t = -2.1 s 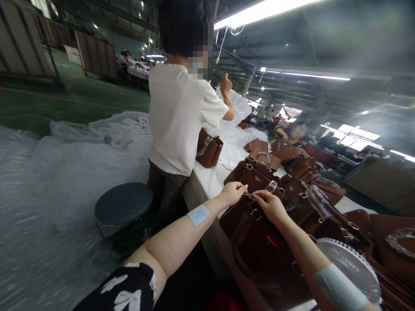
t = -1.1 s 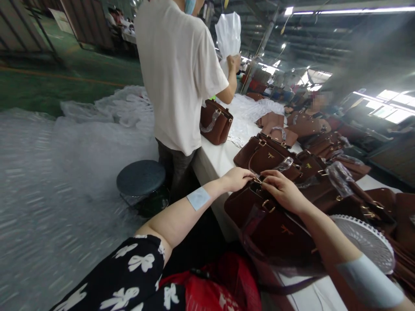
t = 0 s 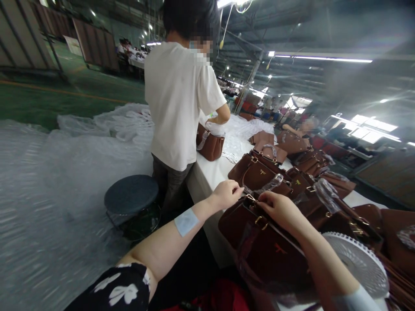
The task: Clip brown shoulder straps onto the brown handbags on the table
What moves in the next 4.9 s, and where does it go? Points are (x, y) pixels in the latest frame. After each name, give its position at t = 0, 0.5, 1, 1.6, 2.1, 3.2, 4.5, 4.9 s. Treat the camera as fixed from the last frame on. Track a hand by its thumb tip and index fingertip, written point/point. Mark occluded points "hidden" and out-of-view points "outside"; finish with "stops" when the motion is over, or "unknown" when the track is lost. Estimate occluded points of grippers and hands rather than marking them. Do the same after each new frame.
brown shoulder strap: (248, 195) (248, 195) (254, 200) (254, 201) (255, 201) (334, 274) (200, 250) (204, 247)
left hand: (243, 189)/(240, 197) (249, 181)/(249, 194) (258, 198)/(256, 199) (256, 201)/(256, 202) (256, 201)/(256, 205) (279, 235)/(283, 197) (235, 288)/(239, 275) (177, 201)/(177, 200)
right hand: (257, 202)/(258, 204) (257, 207)/(253, 199) (259, 201)/(255, 200) (256, 205)/(252, 205) (254, 204)/(249, 207) outside/(352, 292) outside outside

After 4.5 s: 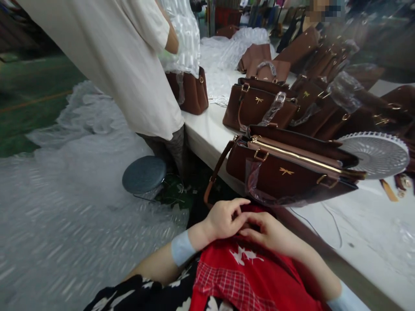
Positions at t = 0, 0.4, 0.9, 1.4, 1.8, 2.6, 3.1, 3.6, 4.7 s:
brown shoulder strap: (209, 197) (212, 193) (205, 209) (208, 210) (207, 209) (278, 179) (292, 164) (265, 164) (253, 168)
left hand: (247, 213)/(250, 202) (171, 167)/(172, 166) (249, 227)/(250, 220) (251, 227)/(247, 221) (260, 224)/(254, 224) (354, 167)/(333, 170) (365, 157)/(343, 164) (361, 156)/(339, 162) (355, 163)/(336, 169)
right hand: (244, 230)/(245, 234) (285, 225)/(287, 231) (248, 239)/(248, 239) (259, 222)/(257, 224) (266, 220)/(260, 214) (389, 195)/(364, 196) (380, 174)/(366, 168) (361, 175)/(346, 175) (340, 175)/(348, 176)

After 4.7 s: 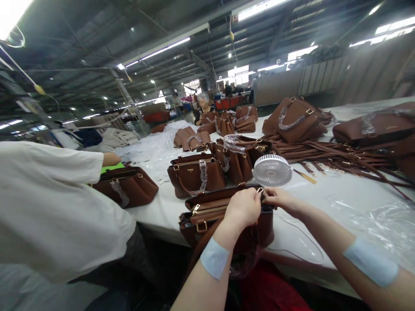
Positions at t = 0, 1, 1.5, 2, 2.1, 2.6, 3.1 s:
brown shoulder strap: (202, 244) (264, 195) (272, 193) (274, 191) (274, 190) (263, 208) (246, 236)
left hand: (258, 192)/(257, 199) (265, 192)/(262, 197) (272, 191)/(267, 195) (270, 199)/(265, 202) (268, 200)/(264, 204) (268, 202)/(265, 205) (240, 206)/(241, 210)
right hand: (263, 201)/(267, 199) (270, 204)/(271, 201) (273, 198)/(270, 199) (275, 200)/(269, 197) (275, 200)/(269, 197) (276, 202)/(269, 200) (279, 194)/(277, 192)

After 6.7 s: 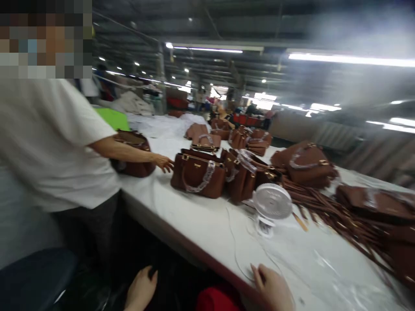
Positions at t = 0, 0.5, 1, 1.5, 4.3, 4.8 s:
brown handbag with gold dragonfly: (198, 175) (200, 177) (197, 180) (200, 220) (216, 231) (216, 231)
brown shoulder strap: hidden hidden hidden hidden (326, 297) outside
left hand: (151, 271)/(150, 269) (195, 179)/(191, 163) (192, 186)/(191, 175) (204, 228)/(200, 211) outside outside

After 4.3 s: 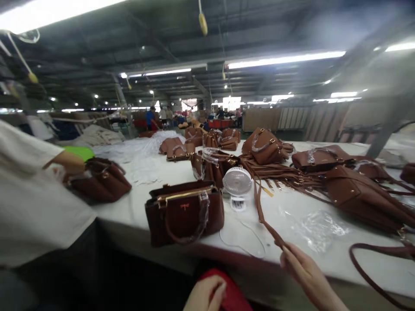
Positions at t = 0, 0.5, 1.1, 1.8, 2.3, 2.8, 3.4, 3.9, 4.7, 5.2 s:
brown shoulder strap: (269, 226) (262, 242) (294, 219) outside outside (197, 307) outside outside outside (211, 303)
left hand: (227, 279)/(228, 292) (276, 264)/(271, 260) outside/(241, 273) outside outside outside outside outside outside outside
right hand: (283, 245)/(273, 240) (275, 251)/(260, 257) (298, 188)/(277, 175) outside outside (207, 304)/(206, 289) outside (217, 309)/outside outside (236, 282)/(235, 291)

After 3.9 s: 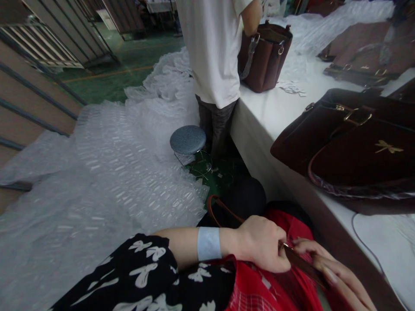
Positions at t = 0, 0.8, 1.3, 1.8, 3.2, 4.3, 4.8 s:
brown shoulder strap: (292, 255) (295, 257) (326, 262) (331, 276) (276, 227) (294, 217) (281, 216)
left hand: (286, 258)/(279, 250) (286, 256)/(282, 248) (277, 241)/(274, 241) (269, 240)/(271, 243) (262, 205)/(261, 209) (271, 200)/(272, 200) (275, 216)/(287, 218)
right hand: (329, 271)/(311, 261) (299, 279)/(296, 284) outside outside/(401, 310) outside/(335, 309) (320, 235)/(320, 230) (295, 237)/(290, 231)

